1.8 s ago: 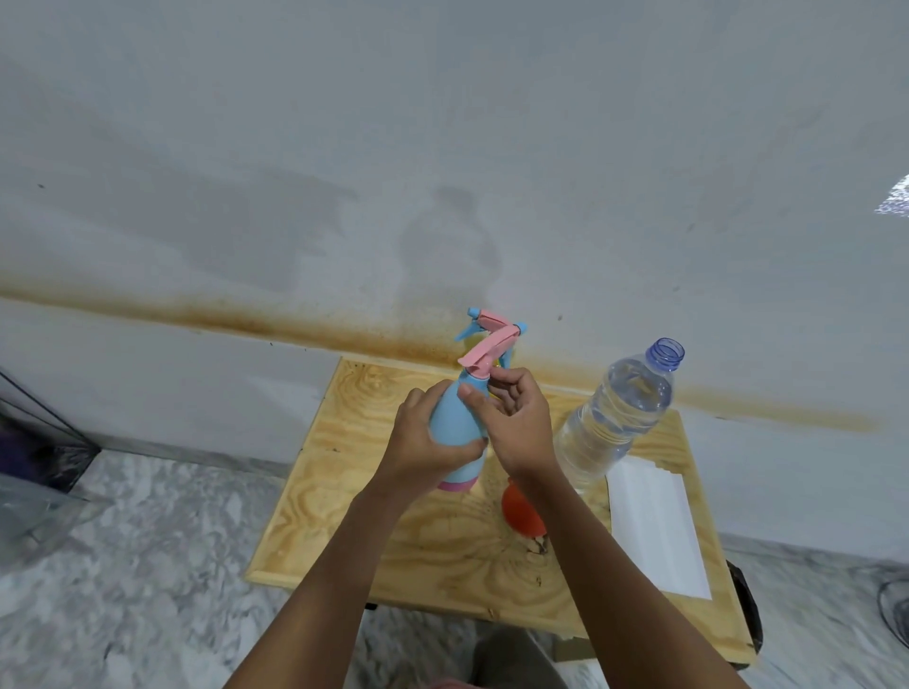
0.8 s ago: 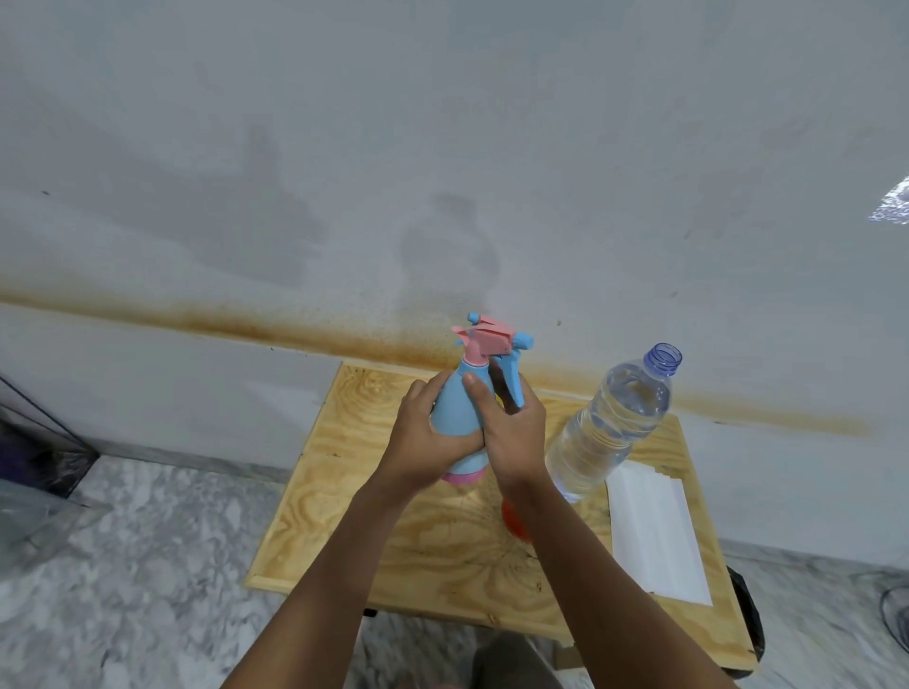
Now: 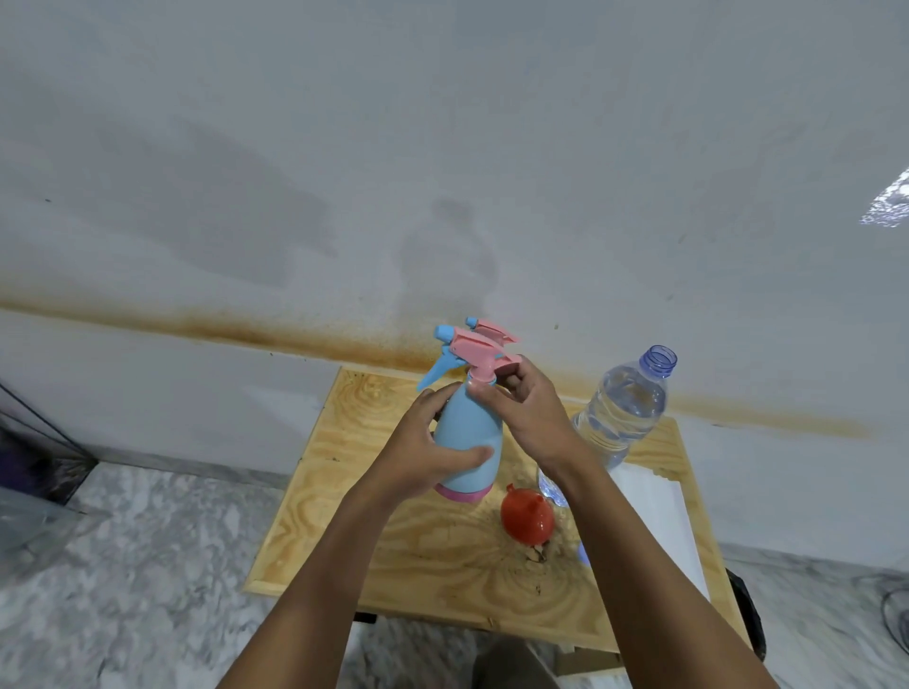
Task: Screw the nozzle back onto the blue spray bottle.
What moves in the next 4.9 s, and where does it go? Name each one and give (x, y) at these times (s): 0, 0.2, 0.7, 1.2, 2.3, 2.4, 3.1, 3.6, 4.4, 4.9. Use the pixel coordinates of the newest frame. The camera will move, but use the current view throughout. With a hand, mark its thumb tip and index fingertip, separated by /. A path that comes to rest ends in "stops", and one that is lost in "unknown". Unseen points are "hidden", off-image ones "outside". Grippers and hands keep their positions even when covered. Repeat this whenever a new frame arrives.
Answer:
blue spray bottle: (469, 440) (472, 443) (478, 442) (482, 439) (544, 559) (544, 574) (535, 598) (530, 601) (505, 560) (435, 426)
pink spray nozzle with pink collar: (476, 351) (479, 353) (484, 348) (496, 357) (507, 444) (507, 455) (502, 478) (501, 479) (494, 454) (433, 355)
left hand: (494, 448)/(480, 385) (495, 449)/(484, 387) (505, 444)/(488, 380) (507, 448)/(489, 391) (444, 483)/(412, 452) (446, 493)/(413, 454) (443, 509)/(418, 464) (445, 510)/(419, 465) (459, 529)/(448, 479) (442, 453)/(434, 412)
right hand: (470, 384)/(475, 363) (480, 388)/(466, 379) (480, 380)/(474, 385) (486, 390)/(486, 381) (496, 457)/(484, 460) (496, 466)/(489, 483) (508, 486)/(500, 510) (508, 488)/(502, 511) (489, 474)/(486, 474) (423, 381)/(433, 362)

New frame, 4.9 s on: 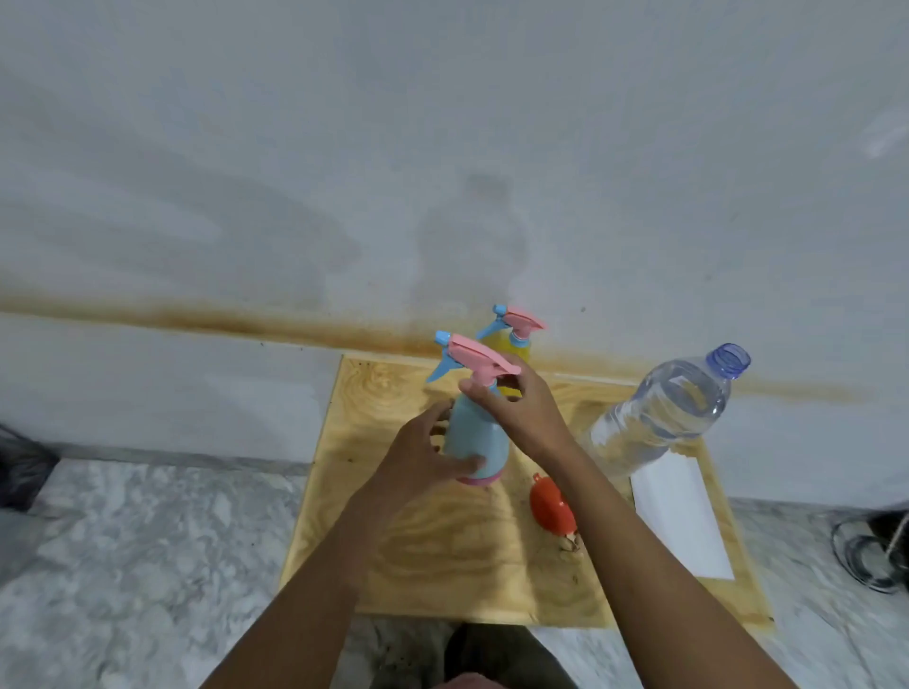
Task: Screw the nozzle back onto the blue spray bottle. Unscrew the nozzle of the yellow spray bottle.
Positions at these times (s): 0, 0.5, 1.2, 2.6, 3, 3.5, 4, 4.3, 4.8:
blue spray bottle: (477, 433) (435, 380) (434, 361) stops
pink spray nozzle with pink collar: (476, 358) (445, 324) (437, 312) stops
yellow spray bottle: (507, 355) (507, 355) (507, 355) (494, 432) (505, 443) (514, 435) (497, 431) (493, 433) (476, 447)
pink spray nozzle with blue collar and tube: (520, 321) (520, 321) (520, 321) (521, 350) (539, 343) (548, 323) (522, 324) (512, 326) (601, 287)
left hand: (487, 462)/(466, 411) (446, 404)/(422, 368) (452, 384)/(424, 351) (517, 443)/(486, 391) (526, 449)/(515, 417) (539, 441)/(522, 401) (534, 440)/(489, 385) (530, 443)/(485, 396) (496, 471)/(463, 424)
right hand: (465, 386)/(473, 363) (447, 373)/(453, 354) (486, 378)/(488, 369) (511, 379)/(509, 368) (511, 371)/(529, 362) (529, 355)/(535, 341) (508, 362)/(520, 346) (505, 358)/(519, 344) (583, 319)/(585, 301)

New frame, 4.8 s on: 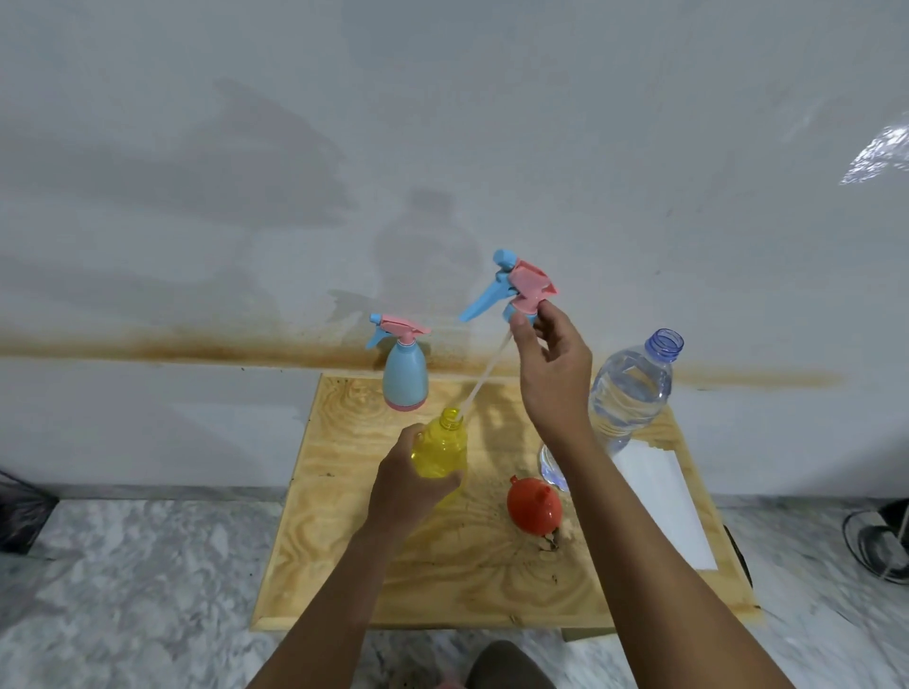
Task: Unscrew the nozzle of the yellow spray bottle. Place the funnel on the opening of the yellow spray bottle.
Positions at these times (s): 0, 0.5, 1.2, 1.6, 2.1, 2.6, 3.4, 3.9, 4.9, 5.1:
yellow spray bottle: (440, 449) (430, 468) (428, 475) (427, 486) (429, 484) (428, 484) (427, 503) stops
pink spray nozzle with blue collar and tube: (528, 283) (526, 331) (458, 436) (438, 445) (448, 447) stops
red-orange plastic funnel: (534, 506) (534, 506) (534, 506) (534, 506) (534, 506) (533, 503) (484, 457) (442, 436) (437, 448) (435, 448)
left hand: (462, 472)/(429, 429) (454, 489)/(418, 446) (456, 495)/(426, 458) (457, 506)/(419, 464) (454, 508)/(418, 464) (454, 509)/(416, 469) (454, 477)/(434, 422) (421, 426)/(417, 430) (409, 429)/(413, 438) (408, 427)/(414, 439)
right hand: (518, 314)/(519, 297) (524, 356)/(528, 352) (462, 448)/(466, 464) (446, 458)/(458, 448) (511, 516)/(516, 512) (532, 495)/(547, 484) (494, 419)/(483, 428) (474, 417)/(464, 413) (468, 422)/(459, 426) (468, 424)/(459, 432)

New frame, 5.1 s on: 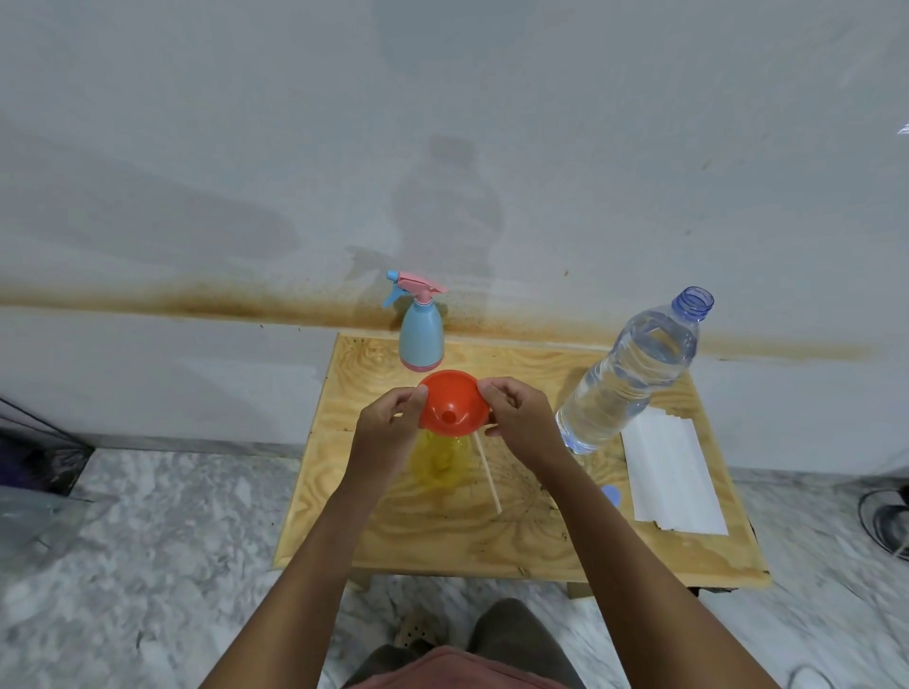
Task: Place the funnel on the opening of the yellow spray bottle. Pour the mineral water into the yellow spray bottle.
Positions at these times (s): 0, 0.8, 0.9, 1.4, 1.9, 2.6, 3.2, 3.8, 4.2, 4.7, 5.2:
large clear water bottle: (631, 374) (631, 374) (633, 373) (633, 373) (637, 387) (597, 450) (603, 501) (603, 507) (607, 509) stops
left hand: (425, 382)/(430, 394) (464, 443)/(430, 416) (467, 444)/(445, 419) (475, 438)/(450, 413) (473, 438)/(448, 412) (411, 396)/(404, 383) (419, 394)/(426, 397) stops
right hand: (485, 382)/(475, 389) (615, 387)/(682, 371) (618, 382)/(675, 359) (609, 374)/(654, 332) (620, 373)/(647, 331) (568, 413)/(551, 354) (548, 447)/(529, 419) (543, 452)/(526, 436) (544, 455)/(531, 440) stops

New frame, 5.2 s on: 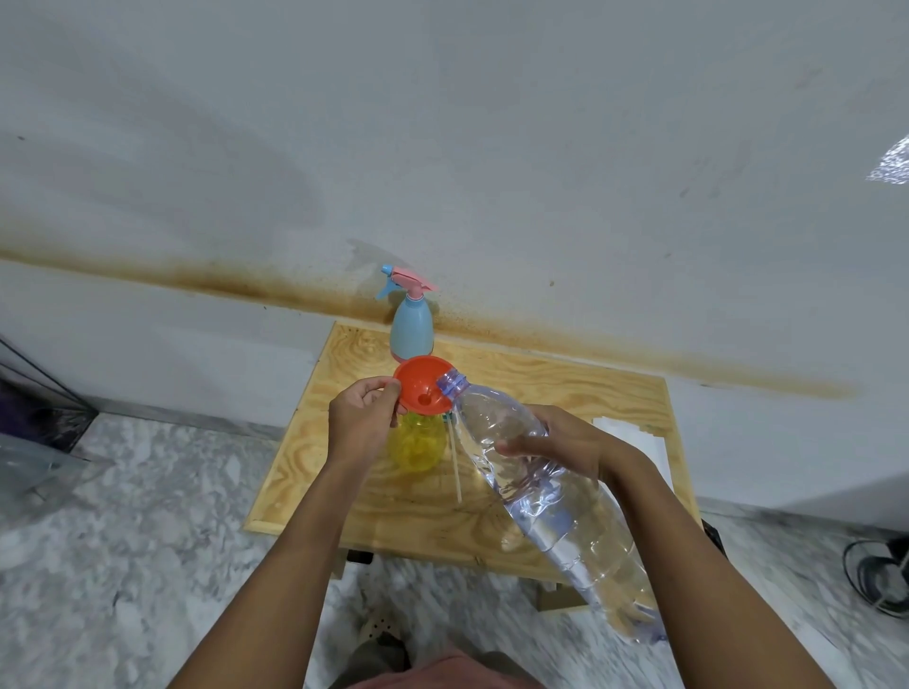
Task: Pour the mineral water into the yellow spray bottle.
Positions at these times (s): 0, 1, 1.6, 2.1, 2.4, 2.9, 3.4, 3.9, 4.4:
red-orange plastic funnel: (425, 385) (425, 385) (428, 384) (427, 385) (427, 385) (427, 385) (425, 386) (435, 380) (463, 388)
large clear water bottle: (550, 499) (547, 497) (532, 474) (551, 408) (566, 384) (575, 383) (580, 376) stops
left hand: (393, 381)/(399, 383) (395, 381)/(400, 383) (395, 381)/(400, 381) (395, 381)/(400, 382) (395, 379)/(401, 381) (395, 381)/(402, 381) (393, 383)/(398, 385) (379, 388)/(389, 379) (432, 423)/(417, 394)
right hand: (496, 442)/(493, 433) (495, 441)/(495, 434) (496, 431)/(488, 388) (536, 384)/(569, 349) (546, 366)/(605, 343) (544, 376)/(612, 354) (468, 386)/(463, 401) (466, 382)/(461, 391) (490, 385)/(483, 388)

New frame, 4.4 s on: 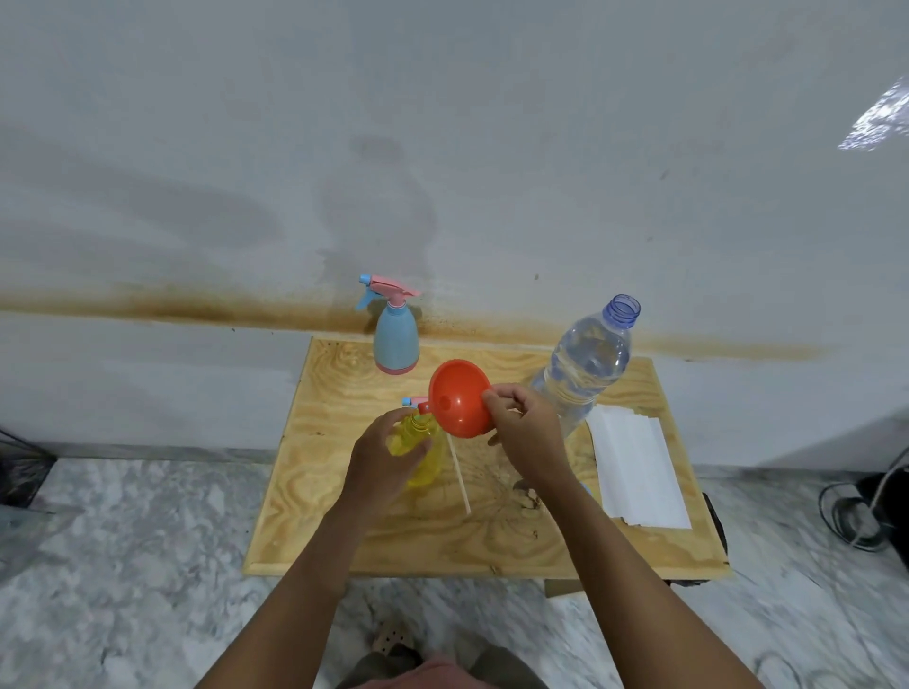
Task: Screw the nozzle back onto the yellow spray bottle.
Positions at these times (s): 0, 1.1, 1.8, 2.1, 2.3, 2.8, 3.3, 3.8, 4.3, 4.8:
yellow spray bottle: (416, 449) (416, 446) (415, 440) (417, 442) (417, 443) (416, 439) (423, 428) (427, 427) (430, 421) (433, 417)
pink spray nozzle with blue collar and tube: (420, 405) (420, 405) (430, 400) (429, 396) (452, 344) (503, 279) (444, 343) (439, 345) (447, 332) (466, 336)
red-orange plastic funnel: (462, 398) (500, 469) (493, 474) stops
left hand: (432, 437)/(412, 408) (430, 439)/(417, 416) (436, 457)/(416, 416) (438, 456)/(413, 413) (438, 461)/(412, 413) (442, 462)/(412, 413) (448, 444)/(415, 402) (456, 436)/(427, 386) (456, 430)/(426, 377) (462, 429)/(434, 370)
right hand: (490, 393)/(483, 396) (510, 498)/(510, 498) (428, 411)/(446, 411) (425, 411)/(441, 424) (454, 369)/(459, 374) (491, 305)/(494, 288) (435, 366)/(440, 352) (431, 370)/(444, 361) (445, 366)/(435, 352) (440, 369)/(438, 355)

